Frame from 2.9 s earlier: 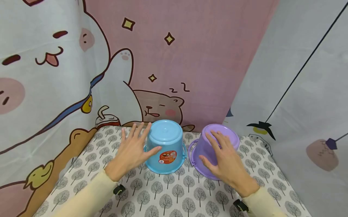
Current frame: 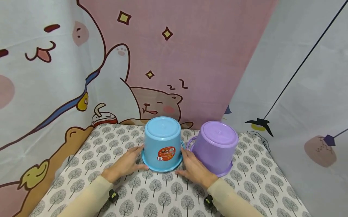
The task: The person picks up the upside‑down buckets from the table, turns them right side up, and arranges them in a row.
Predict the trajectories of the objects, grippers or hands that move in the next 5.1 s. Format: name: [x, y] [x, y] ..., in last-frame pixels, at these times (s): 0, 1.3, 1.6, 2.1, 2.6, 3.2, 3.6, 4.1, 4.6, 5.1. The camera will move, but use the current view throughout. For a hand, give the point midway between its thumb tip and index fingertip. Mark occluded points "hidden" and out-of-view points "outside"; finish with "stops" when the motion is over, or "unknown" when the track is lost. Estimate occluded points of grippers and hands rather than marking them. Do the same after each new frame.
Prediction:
light blue plastic bucket: [163, 144] [164, 143] [165, 142] [165, 138] [165, 132] [165, 130] [164, 136] [162, 140] [159, 139] [160, 138]
left hand: [150, 156] [150, 157] [150, 156] [149, 156] [147, 151] [142, 141] [142, 137] [140, 133] [137, 128] [138, 126]
right hand: [182, 159] [185, 157] [185, 158] [185, 160] [187, 155] [190, 141] [190, 134] [189, 132] [182, 138] [184, 137]

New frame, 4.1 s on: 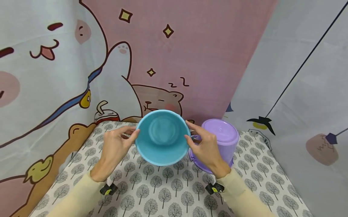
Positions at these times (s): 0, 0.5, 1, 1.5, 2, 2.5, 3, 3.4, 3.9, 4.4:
light blue plastic bucket: [163, 137] [159, 136] [160, 135] [159, 134] [155, 134] stops
left hand: [141, 130] [138, 125] [139, 123] [141, 123] [138, 124] [138, 124] [144, 128] [156, 140] [177, 156] [189, 160]
right hand: [190, 129] [182, 136] [184, 135] [183, 131] [178, 129] [177, 130] [182, 139] [192, 150] [209, 162] [221, 167]

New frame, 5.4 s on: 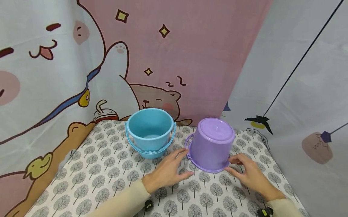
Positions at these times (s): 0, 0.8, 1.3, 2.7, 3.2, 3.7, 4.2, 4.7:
purple plastic bucket: [212, 145] [212, 145] [212, 145] [212, 146] [213, 144] [213, 139] [214, 136] [215, 132]
left hand: [195, 161] [199, 155] [199, 155] [198, 154] [199, 152] [198, 149] stops
right hand: [232, 166] [232, 159] [229, 157] [229, 159] [230, 158] [234, 155] [238, 152] [246, 149]

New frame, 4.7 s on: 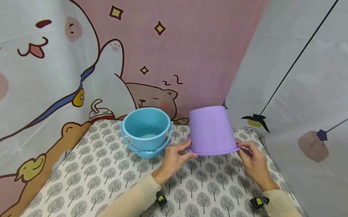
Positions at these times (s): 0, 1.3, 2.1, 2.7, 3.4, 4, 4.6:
purple plastic bucket: [212, 131] [214, 131] [213, 139] [213, 139] [212, 139] stops
left hand: [198, 148] [196, 141] [194, 140] [193, 140] [192, 136] [193, 134] [193, 131]
right hand: [243, 148] [247, 139] [245, 131] [243, 129] [238, 133] [237, 139] [234, 137]

